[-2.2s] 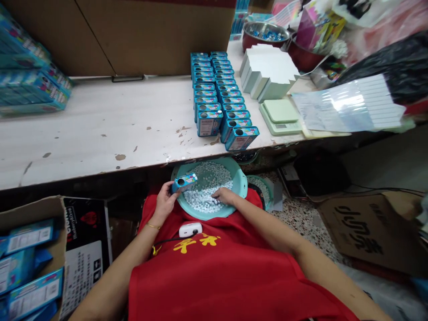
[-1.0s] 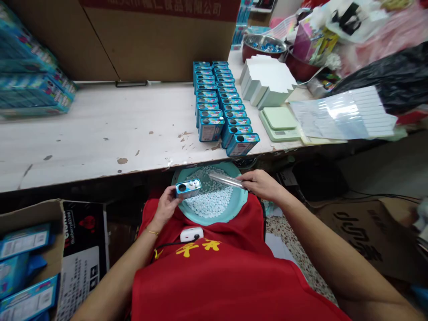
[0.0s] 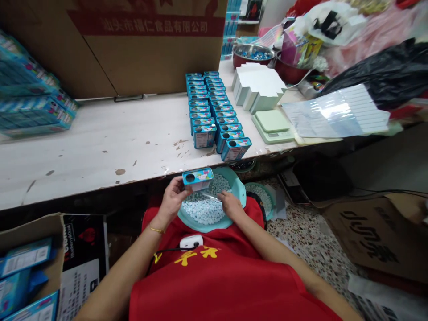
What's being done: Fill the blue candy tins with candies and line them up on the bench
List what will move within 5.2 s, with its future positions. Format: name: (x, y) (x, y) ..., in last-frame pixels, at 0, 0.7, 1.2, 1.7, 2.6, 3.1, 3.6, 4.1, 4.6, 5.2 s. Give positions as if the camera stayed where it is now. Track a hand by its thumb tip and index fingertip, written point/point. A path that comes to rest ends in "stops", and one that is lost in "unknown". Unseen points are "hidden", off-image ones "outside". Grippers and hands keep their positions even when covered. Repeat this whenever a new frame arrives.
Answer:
blue candy tin: (198, 179) (204, 145) stops
blue candy tin: hidden hidden hidden (90, 265) (176, 209) (193, 205) (192, 198) (193, 198) (202, 209) (195, 196)
narrow metal scoop: (210, 196) (213, 198) (209, 198) (204, 198) (214, 199) (219, 194) (213, 199) (212, 197) (205, 186) (207, 192)
left hand: (192, 189)/(187, 178) (166, 168)/(157, 155) (46, 296)/(25, 312) (60, 267)/(90, 247) (174, 215)/(170, 202) (187, 196)/(189, 197) (190, 191)/(189, 192) (189, 192)/(189, 192) (206, 197)/(207, 199) (198, 198)/(190, 190)

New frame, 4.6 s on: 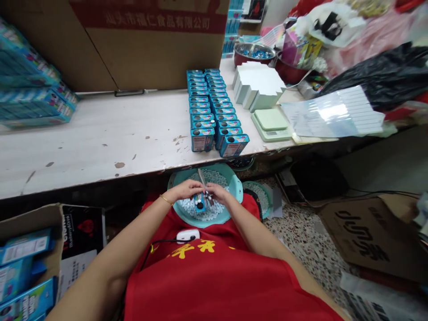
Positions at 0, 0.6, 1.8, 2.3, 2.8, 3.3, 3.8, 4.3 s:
blue candy tin: (199, 202) (193, 190) (193, 189) (185, 185) (180, 185) (190, 190) (190, 191) (182, 187)
narrow metal scoop: (203, 181) (205, 187) (204, 188) (213, 182) (208, 185) (202, 189) (205, 188) (200, 199)
left hand: (204, 191)/(204, 193) (196, 192)/(187, 185) (190, 196)/(191, 185) (185, 193)/(183, 183) (183, 192)/(177, 183) (187, 197)/(189, 185) (187, 197)/(189, 186) (183, 194)/(180, 184)
right hand: (204, 190)/(207, 191) (206, 193)/(204, 196) (217, 188)/(213, 191) (223, 185)/(217, 186) unknown

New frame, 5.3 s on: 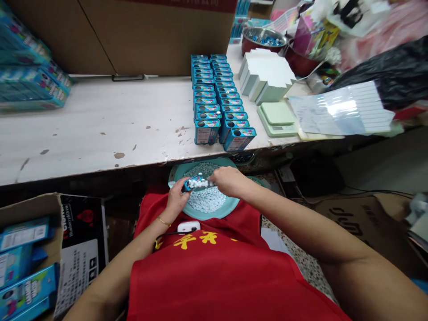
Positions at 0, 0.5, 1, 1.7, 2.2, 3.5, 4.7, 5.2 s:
blue candy tin: (193, 183) (190, 185) (185, 184) (190, 187) (187, 185) (213, 135) (215, 131) (215, 131)
narrow metal scoop: (202, 184) (209, 183) (203, 193) (203, 189) (208, 187) (201, 178) (248, 126) (248, 126)
left hand: (188, 191)/(190, 179) (184, 193)/(188, 180) (182, 193)/(182, 181) (184, 195)/(187, 182) (177, 196)/(184, 181) (214, 145)/(203, 125) (210, 175)/(214, 170) (272, 165)/(277, 157)
right hand: (219, 182)/(212, 184) (227, 182)/(221, 185) (214, 193)/(210, 195) (223, 188)/(213, 190) (225, 191)/(217, 190) (217, 187)/(210, 183) (272, 170)/(269, 167) (272, 201)/(268, 199)

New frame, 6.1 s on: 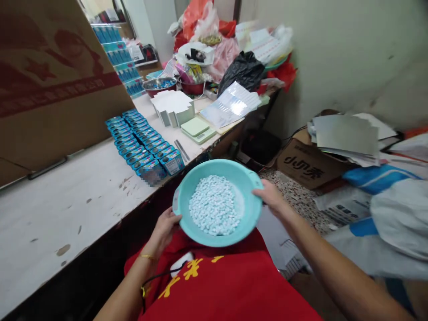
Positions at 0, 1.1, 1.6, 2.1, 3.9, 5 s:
teal basin partly filled with candies: (217, 202) hidden hidden (265, 208) (265, 212) (265, 212)
teal basin full of candies: (231, 188) (231, 188) (231, 188) (231, 188) (214, 191) (185, 203)
left hand: (184, 215)/(181, 205) (203, 163)/(202, 150) unknown

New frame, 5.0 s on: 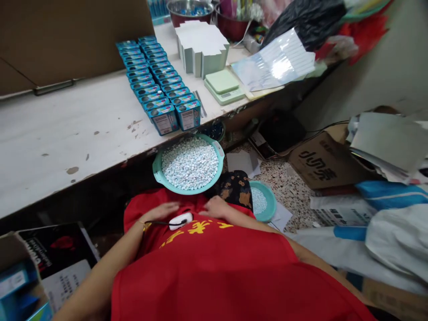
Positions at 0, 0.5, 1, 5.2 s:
teal basin full of candies: (189, 163) (188, 166) (189, 166) (174, 191)
right hand: (201, 205)/(206, 205) (208, 185)/(208, 185) (206, 185)/(207, 182) unknown

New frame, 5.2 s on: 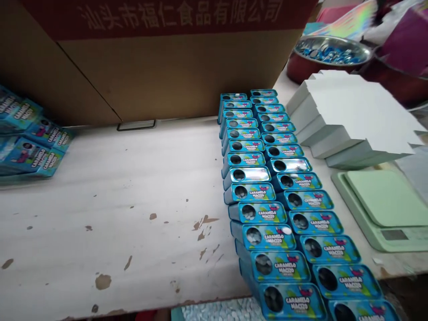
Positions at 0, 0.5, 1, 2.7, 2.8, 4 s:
blue candy tin: hidden hidden (139, 303) outside outside outside
teal basin full of candies: (217, 311) (210, 295) (204, 282) (193, 275) stops

